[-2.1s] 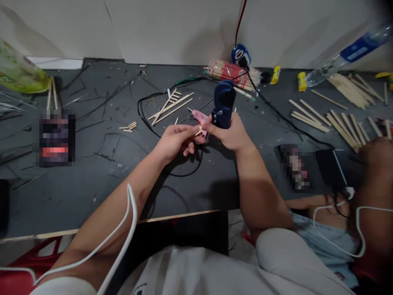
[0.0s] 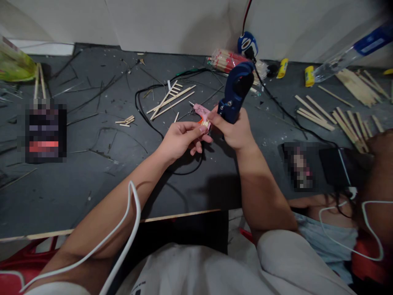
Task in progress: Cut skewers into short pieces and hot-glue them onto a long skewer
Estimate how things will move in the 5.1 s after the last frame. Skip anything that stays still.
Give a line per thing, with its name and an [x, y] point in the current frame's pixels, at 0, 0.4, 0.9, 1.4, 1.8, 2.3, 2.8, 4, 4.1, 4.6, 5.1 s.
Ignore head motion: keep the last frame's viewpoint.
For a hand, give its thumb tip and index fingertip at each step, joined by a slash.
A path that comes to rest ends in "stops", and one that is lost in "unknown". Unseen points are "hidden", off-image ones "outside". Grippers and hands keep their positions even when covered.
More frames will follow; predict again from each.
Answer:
blue cutter: [235, 95] [230, 98] [234, 97] [225, 96] [206, 115] [199, 118] [197, 118] [197, 115] [198, 116] [201, 108] [202, 109]
short skewer piece: [204, 124] [202, 123] [203, 121] [187, 108] [183, 104] [183, 106] [184, 109] [184, 110] [186, 109] [186, 107] [186, 105]
skewer stub: [208, 125] [204, 124] [205, 122] [191, 105] [187, 102] [187, 103] [189, 106] [188, 107] [190, 107] hidden hidden
left hand: [211, 126]/[209, 133] [209, 125]/[208, 130] [208, 124]/[208, 129] [190, 111]/[190, 116] [183, 111]/[184, 109] [181, 113]/[185, 108] [183, 116]/[185, 111] [183, 114]/[185, 115] [185, 113]/[186, 117] [185, 107]/[190, 109] [187, 108]/[190, 105]
right hand: [207, 112]/[210, 117] [203, 117]/[206, 118] [204, 116]/[207, 118] [213, 107]/[216, 108] [201, 123]/[210, 122] [196, 126]/[201, 110] [198, 127]/[206, 129] [193, 127]/[204, 129] [194, 126]/[205, 127] [199, 118]/[207, 119] [198, 119]/[205, 120]

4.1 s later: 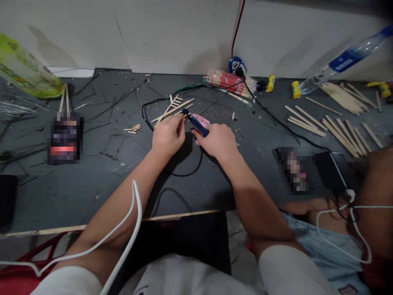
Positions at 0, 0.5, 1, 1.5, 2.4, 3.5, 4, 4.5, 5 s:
blue cutter: [196, 123] [198, 116] [199, 117] [219, 109] [235, 103] [235, 103] [237, 102] [277, 94] [270, 94]
short skewer piece: [185, 117] [185, 115] [184, 113] [184, 111] [132, 126] [134, 125] [134, 125] hidden hidden
left hand: [184, 120]/[185, 124] [184, 115]/[188, 117] [186, 115]/[189, 113] [189, 114]/[187, 119] [136, 127]/[135, 127] stops
right hand: [193, 132]/[203, 133] [196, 124]/[204, 126] [196, 125]/[202, 127] [214, 115]/[219, 121] [228, 112]/[230, 116] [228, 113]/[230, 120] [229, 113]/[231, 119] [262, 109]/[263, 117] [255, 109]/[257, 118]

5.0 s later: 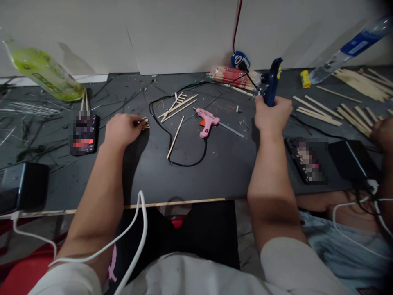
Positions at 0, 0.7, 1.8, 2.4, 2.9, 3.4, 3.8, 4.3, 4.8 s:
blue cutter: [272, 84] [267, 84] [250, 83] [248, 89] [243, 90] [242, 90] [239, 90] [232, 93] [232, 94]
long wooden skewer: hidden hidden [212, 72] [235, 92] [231, 95] [228, 97] [222, 100] [217, 99] [217, 97]
short skewer piece: hidden hidden hidden hidden hidden [130, 123] [195, 119] [202, 133] [203, 131]
left hand: [145, 124]/[143, 122] [144, 124]/[142, 121] [205, 96]/[205, 103] [140, 131]/[140, 129] [136, 131]/[136, 131] [131, 124]/[130, 121] [196, 116]/[195, 120] [204, 128]/[208, 132] [205, 129]/[208, 133]
right hand: [259, 100]/[261, 109] [256, 97]/[257, 108] [227, 92]/[224, 103] [221, 98]/[220, 106] [218, 101]/[219, 108] [217, 101]/[217, 109] [212, 107]/[212, 112] [206, 108]/[208, 111] [205, 108]/[208, 112]

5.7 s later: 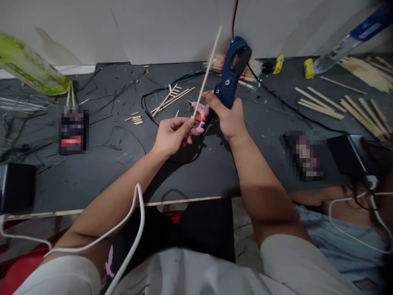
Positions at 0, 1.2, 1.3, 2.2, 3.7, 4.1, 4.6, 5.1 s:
blue cutter: [228, 81] [187, 116] [187, 116] [186, 115] [187, 116] [185, 115] [216, 95] [200, 73]
long wooden skewer: [208, 72] [209, 75] [207, 76] [205, 79] [204, 82] [200, 88] hidden hidden
short skewer piece: [193, 120] hidden hidden hidden hidden hidden [160, 103] [161, 99]
left hand: [195, 118]/[196, 124] [170, 112]/[173, 108] [169, 112]/[173, 109] [169, 113]/[172, 112] [169, 116]/[173, 115] [172, 116]/[172, 118] [162, 105]/[167, 111] [161, 98]/[167, 104]
right hand: [205, 93]/[204, 99] [183, 126]/[190, 123] [183, 126]/[190, 124] [180, 124]/[188, 130] [183, 125]/[191, 126] [179, 121]/[191, 130] [205, 103]/[212, 107] unknown

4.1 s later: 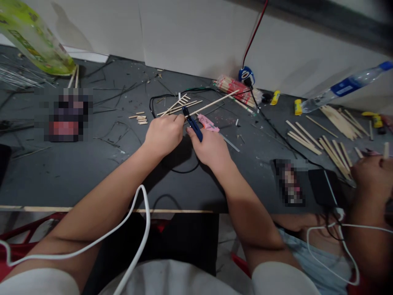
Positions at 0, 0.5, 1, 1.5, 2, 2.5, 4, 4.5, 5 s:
blue cutter: [193, 125] [225, 112] [211, 89] [202, 73] outside [273, 94] [278, 95] [276, 95] hidden
long wooden skewer: [212, 103] hidden hidden hidden [240, 39] [225, 120] [233, 119] [233, 120] [230, 114]
short skewer piece: hidden [172, 109] [174, 105] [172, 105] [178, 111] [201, 141] [209, 144] [210, 146] [209, 142]
left hand: [180, 123]/[180, 125] [174, 111]/[176, 117] [175, 104]/[178, 111] [174, 103]/[177, 111] [181, 108]/[183, 117] [206, 138]/[206, 144] [214, 145]/[213, 151] [215, 147]/[215, 154] [214, 142]/[211, 150]
right hand: [188, 129]/[195, 139] [214, 118]/[218, 122] unknown

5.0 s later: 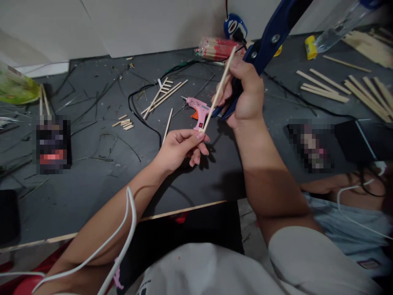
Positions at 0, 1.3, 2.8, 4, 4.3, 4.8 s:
blue cutter: hidden [175, 112] [184, 104] [107, 52] [188, 36] [219, 80]
long wooden skewer: [219, 90] [187, 64] hidden hidden [172, 69] [198, 95]
short skewer piece: [201, 132] hidden [154, 102] [139, 139] [156, 130] [178, 114]
left hand: [206, 131]/[207, 139] [157, 111]/[160, 113] [157, 103]/[163, 115] [133, 135]/[136, 153] [155, 129]/[155, 146] [183, 112]/[185, 123]

